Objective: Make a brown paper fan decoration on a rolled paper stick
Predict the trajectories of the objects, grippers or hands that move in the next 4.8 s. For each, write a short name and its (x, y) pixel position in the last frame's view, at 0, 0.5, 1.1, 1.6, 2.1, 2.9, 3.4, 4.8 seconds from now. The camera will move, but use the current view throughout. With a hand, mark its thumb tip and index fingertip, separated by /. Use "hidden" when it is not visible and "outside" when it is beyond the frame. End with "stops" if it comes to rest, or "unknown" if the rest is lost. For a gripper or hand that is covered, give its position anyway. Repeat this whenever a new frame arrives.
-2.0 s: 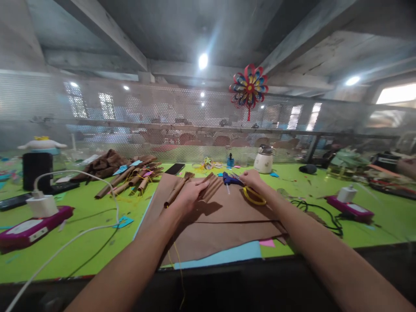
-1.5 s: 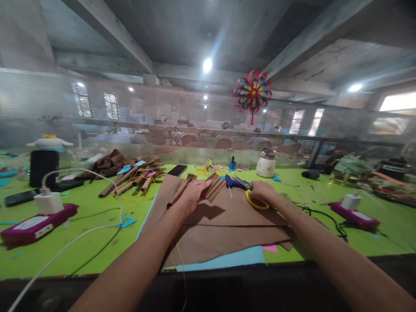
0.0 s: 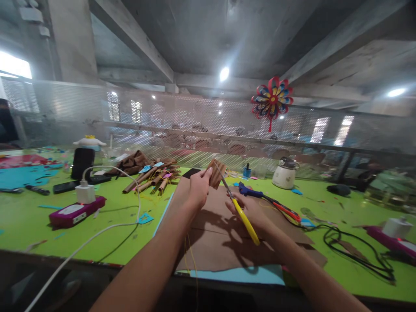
small pleated brown paper: (216, 173) (216, 173) (216, 173) (215, 174) (214, 174) (216, 176) hidden (224, 181)

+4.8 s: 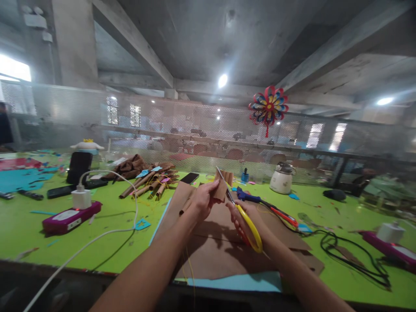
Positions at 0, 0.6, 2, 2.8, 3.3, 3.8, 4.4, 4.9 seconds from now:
small pleated brown paper: (222, 185) (222, 188) (227, 198) (230, 198) (232, 201) stops
yellow-handled scissors: (239, 210) (239, 208) (286, 222) stops
left hand: (220, 182)/(222, 185) (223, 183)/(224, 189) (229, 191)/(226, 200) (234, 195)/(233, 197) (233, 199)/(230, 209) (231, 198)/(229, 206) (234, 205)/(237, 207) (238, 216)/(243, 206)
right hand: (226, 204)/(229, 211) (227, 204)/(231, 212) (228, 204)/(233, 209) (233, 199)/(235, 204) (232, 198)/(235, 204) (232, 201)/(237, 207) (233, 201)/(234, 207) (231, 204)/(235, 208)

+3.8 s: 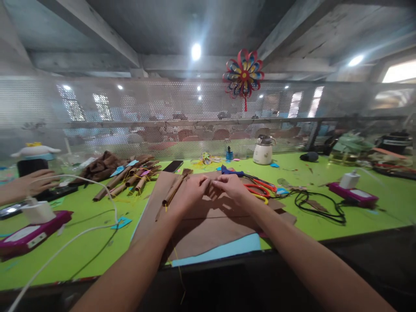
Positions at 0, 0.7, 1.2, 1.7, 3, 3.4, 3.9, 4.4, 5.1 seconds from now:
small pleated brown paper: (211, 185) (212, 184) (211, 186) (211, 186) (211, 185) (211, 183) (214, 182) stops
left hand: (210, 180)/(209, 189) (213, 187)/(217, 188) (217, 197)/(222, 186) unknown

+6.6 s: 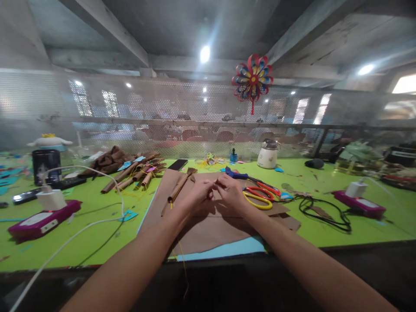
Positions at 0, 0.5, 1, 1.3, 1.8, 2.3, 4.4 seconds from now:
small pleated brown paper: (216, 182) (219, 178) (224, 175) (224, 176) (227, 178) (221, 174) (219, 186)
rolled brown paper stick with fan tip and yellow string: (181, 185) (181, 185) (181, 185) (181, 185) (181, 185) (181, 185) (192, 156)
left hand: (216, 188)/(215, 191) (214, 183)/(217, 187) (221, 183)/(223, 186) (223, 186)/(221, 190) (223, 189)/(220, 194) (222, 185)/(218, 187) (190, 167)/(187, 167)
right hand: (215, 185)/(216, 190) (217, 179)/(217, 182) (222, 180)/(217, 178) (225, 175)/(227, 178) (233, 166)/(236, 171) (227, 168)/(227, 178) (218, 185)/(222, 193)

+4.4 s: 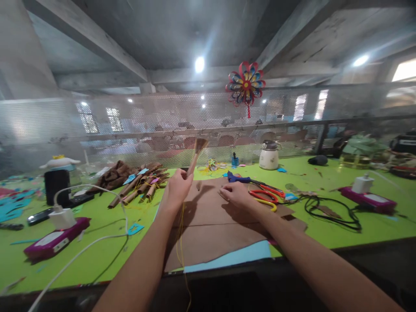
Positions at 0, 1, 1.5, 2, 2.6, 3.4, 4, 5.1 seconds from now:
blue glue gun: (235, 179) (235, 179) (235, 179) (231, 178) (247, 149) (229, 172) stops
rolled brown paper stick with fan tip and yellow string: (193, 165) (229, 170) (201, 167) (200, 170) (198, 172) (206, 167) stops
left hand: (192, 176)/(189, 176) (226, 186)/(226, 194) (204, 176)/(205, 180) (202, 175)/(206, 181) (201, 175)/(207, 181) (206, 179)/(208, 185) (208, 179)/(208, 185) (210, 180)/(211, 183)
right hand: (221, 191)/(225, 199) (224, 176)/(225, 184) (246, 155)/(246, 162) (241, 181)/(238, 179) (249, 155)/(249, 154) (229, 176)/(229, 185) (230, 175)/(228, 182) (231, 174)/(229, 181)

